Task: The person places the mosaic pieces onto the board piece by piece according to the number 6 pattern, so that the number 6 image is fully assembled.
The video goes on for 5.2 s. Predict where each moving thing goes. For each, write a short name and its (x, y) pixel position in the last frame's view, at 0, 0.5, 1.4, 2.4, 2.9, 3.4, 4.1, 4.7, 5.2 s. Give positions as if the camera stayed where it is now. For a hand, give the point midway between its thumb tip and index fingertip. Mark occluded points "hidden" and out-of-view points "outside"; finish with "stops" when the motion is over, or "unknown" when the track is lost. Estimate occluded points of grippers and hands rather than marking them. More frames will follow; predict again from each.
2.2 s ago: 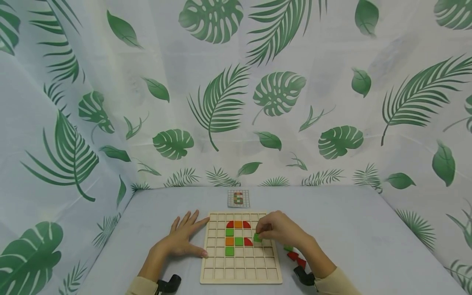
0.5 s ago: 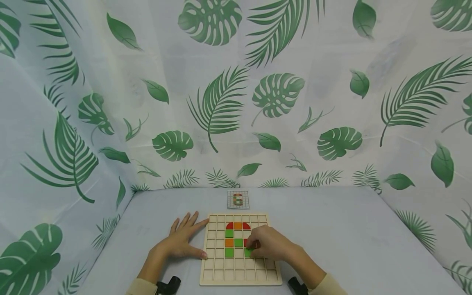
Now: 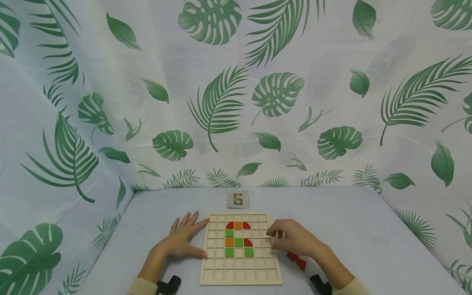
red quarter-circle tile: (292, 256) (292, 256) (292, 256) (264, 236) (241, 237) (230, 253) (230, 261) stops
right hand: (275, 241) (295, 251) (298, 258) (268, 239) (245, 238) (235, 250) (234, 258) (234, 262) (234, 265)

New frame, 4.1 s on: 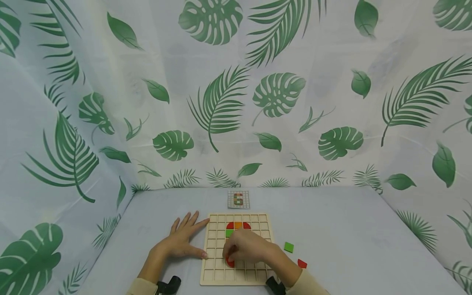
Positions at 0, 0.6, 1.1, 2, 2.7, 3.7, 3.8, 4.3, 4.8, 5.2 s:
green square tile: (288, 247) (288, 247) (288, 247) (288, 247) (288, 247) (288, 247) (288, 247) (288, 247) (284, 248) (274, 240)
right hand: (234, 259) (234, 262) (234, 265) (235, 267) (261, 242) (294, 244) (295, 246) (294, 249) (290, 248) (281, 240)

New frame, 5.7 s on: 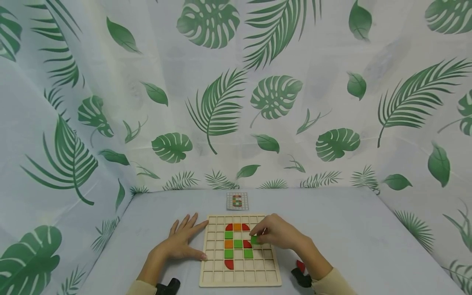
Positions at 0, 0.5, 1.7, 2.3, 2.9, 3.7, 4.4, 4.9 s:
green square tile: (255, 240) (243, 250) (239, 264) stops
red quarter-circle tile: (300, 265) (300, 265) (300, 265) (300, 265) (300, 265) (298, 262) (281, 244) (258, 243)
right hand: (260, 238) (248, 246) (246, 261) (258, 246) (302, 260) (304, 262) (285, 248) (261, 244)

